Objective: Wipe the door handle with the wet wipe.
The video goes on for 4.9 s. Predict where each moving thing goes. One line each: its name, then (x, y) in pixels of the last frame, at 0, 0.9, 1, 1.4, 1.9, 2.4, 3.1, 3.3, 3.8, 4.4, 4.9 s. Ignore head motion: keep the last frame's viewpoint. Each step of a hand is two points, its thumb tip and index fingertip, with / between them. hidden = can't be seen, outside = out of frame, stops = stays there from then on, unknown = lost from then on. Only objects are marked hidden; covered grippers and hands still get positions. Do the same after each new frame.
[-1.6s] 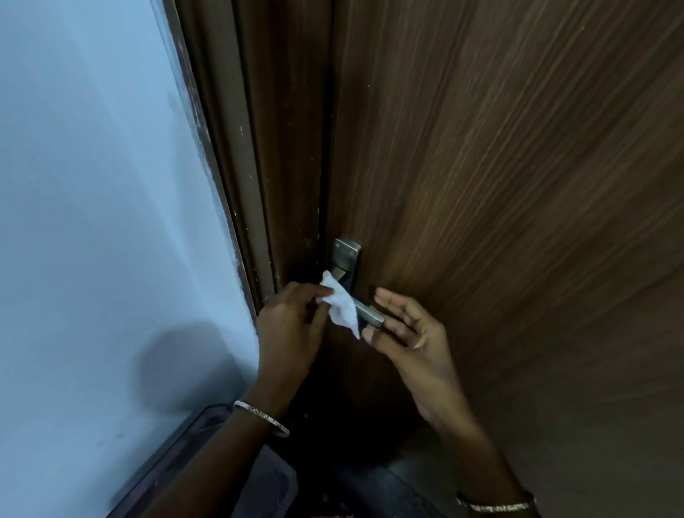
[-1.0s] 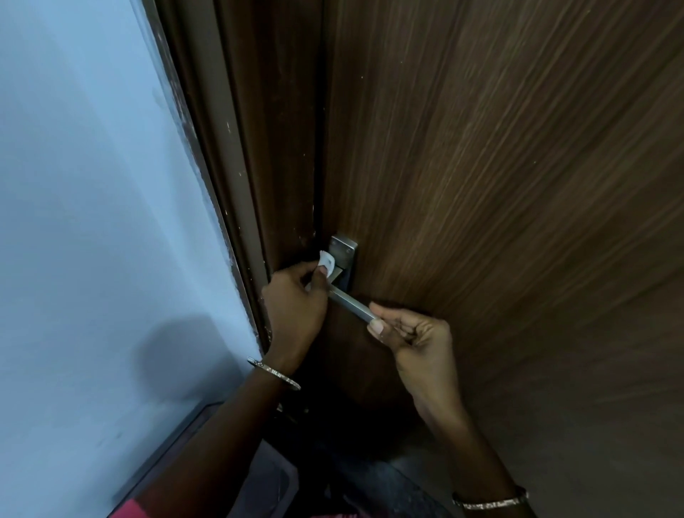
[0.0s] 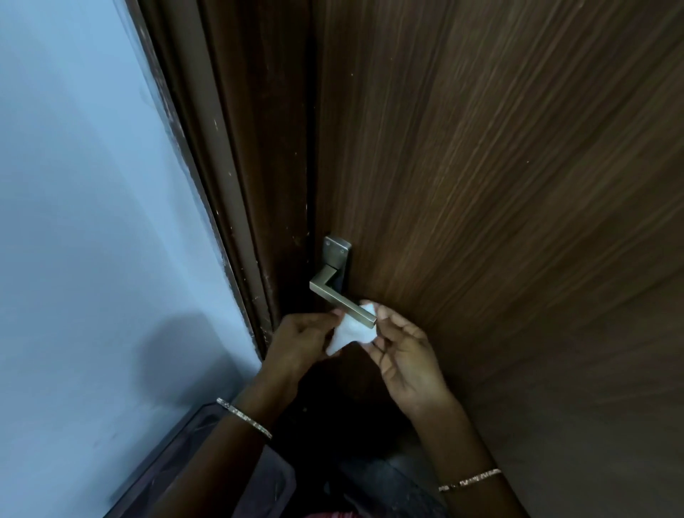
white wet wipe: (354, 329) (340, 303) (340, 307) (341, 308) (339, 317) (321, 296) (316, 301) (315, 298) (326, 270) (314, 308) (344, 323)
left hand: (338, 310)/(350, 319) (314, 296)/(326, 292) (312, 296)/(325, 293) (310, 300)/(324, 292) (304, 307)/(320, 300) (308, 310)/(324, 303) (307, 313)/(308, 279) (312, 318)/(314, 278) (312, 267)/(313, 258) (308, 311)/(318, 314) (341, 327)/(353, 328)
right hand: (376, 313)/(361, 304) (348, 316)/(350, 277) (336, 324)/(353, 288) (344, 322)/(337, 309) (343, 328)/(334, 317) (325, 306)/(338, 286) (327, 318)/(328, 299) (311, 313)/(311, 286) (401, 375)/(400, 362) (384, 382)/(380, 371) (386, 352)/(379, 338)

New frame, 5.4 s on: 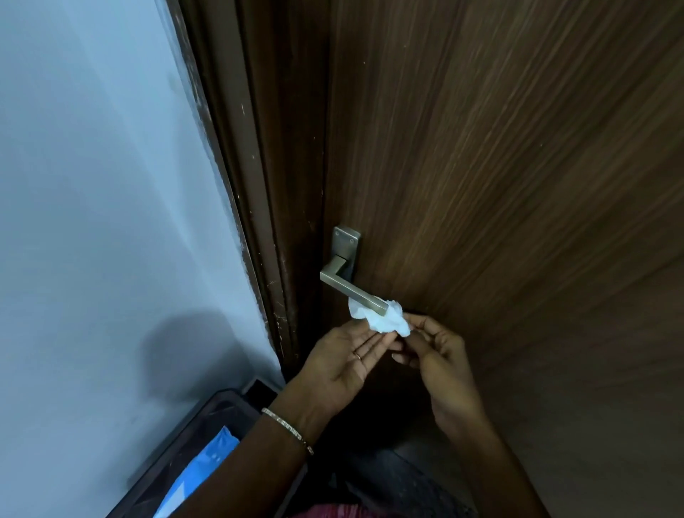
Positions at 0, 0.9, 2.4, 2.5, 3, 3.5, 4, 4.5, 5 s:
white wet wipe: (381, 317) (372, 318) (318, 264) (318, 258) (318, 267) (332, 281) (354, 273) (354, 269) (355, 251)
left hand: (376, 322)/(384, 322) (340, 326)/(341, 310) (304, 261)/(333, 264) (303, 255)/(336, 260) (308, 271)/(339, 273) (327, 283)/(331, 277) (362, 277)/(360, 274) (357, 281)/(360, 276) (341, 292)/(348, 275)
right hand: (402, 330)/(391, 317) (382, 320)/(379, 307) (373, 374)/(363, 363) (370, 374)/(360, 363) (377, 374)/(367, 365) (381, 380)/(370, 371) (393, 359)/(383, 349) (393, 269)/(360, 266) (366, 252)/(357, 239)

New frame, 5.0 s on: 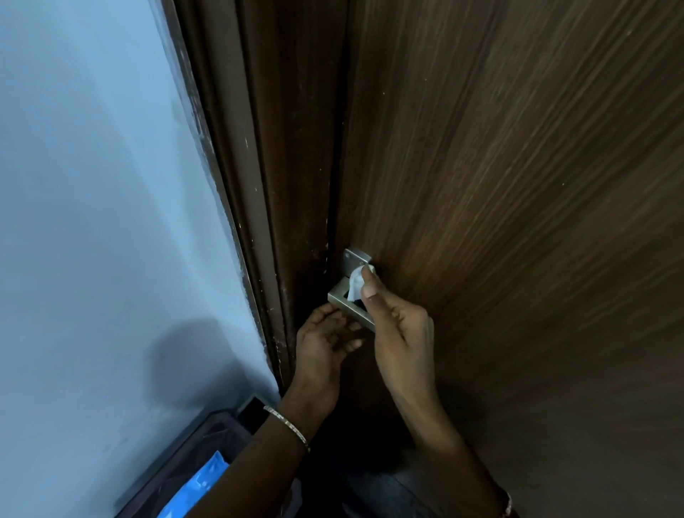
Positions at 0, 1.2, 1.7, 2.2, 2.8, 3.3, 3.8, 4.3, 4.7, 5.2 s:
white wet wipe: (358, 283) (365, 319) (363, 318) (362, 317) (358, 318) (400, 330) (337, 296) (357, 307) (343, 297) (359, 315)
left hand: (342, 321)/(351, 303) (328, 316)/(348, 309) (337, 309)/(349, 310) (342, 308)/(349, 308) (334, 299)/(348, 305) (334, 303)/(354, 314) (330, 333)/(346, 328) (339, 335)/(335, 297) (344, 320)/(343, 302) (352, 317)/(363, 311)
right hand: (369, 285)/(361, 270) (383, 311)/(380, 302) (352, 333)/(359, 317) (366, 313)/(365, 311) (378, 320)/(368, 315) (424, 346)/(406, 337) (345, 318)/(342, 295) (367, 327)/(370, 310) (365, 320)/(364, 302) (389, 325)/(380, 316)

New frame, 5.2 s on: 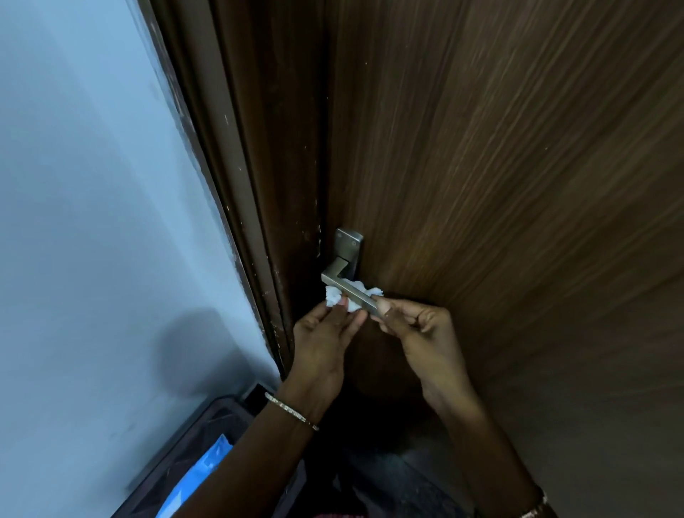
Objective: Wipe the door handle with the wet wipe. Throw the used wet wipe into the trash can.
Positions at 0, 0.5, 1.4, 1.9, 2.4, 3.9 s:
white wet wipe: (353, 296) (383, 319) (348, 339) (273, 496) outside outside
left hand: (346, 298)/(357, 292) (381, 324)/(390, 319) (350, 346)/(360, 342) outside/(257, 467) outside outside
right hand: (382, 304)/(373, 296) (403, 317)/(392, 301) (369, 350)/(374, 319) (301, 505)/(303, 489) outside outside

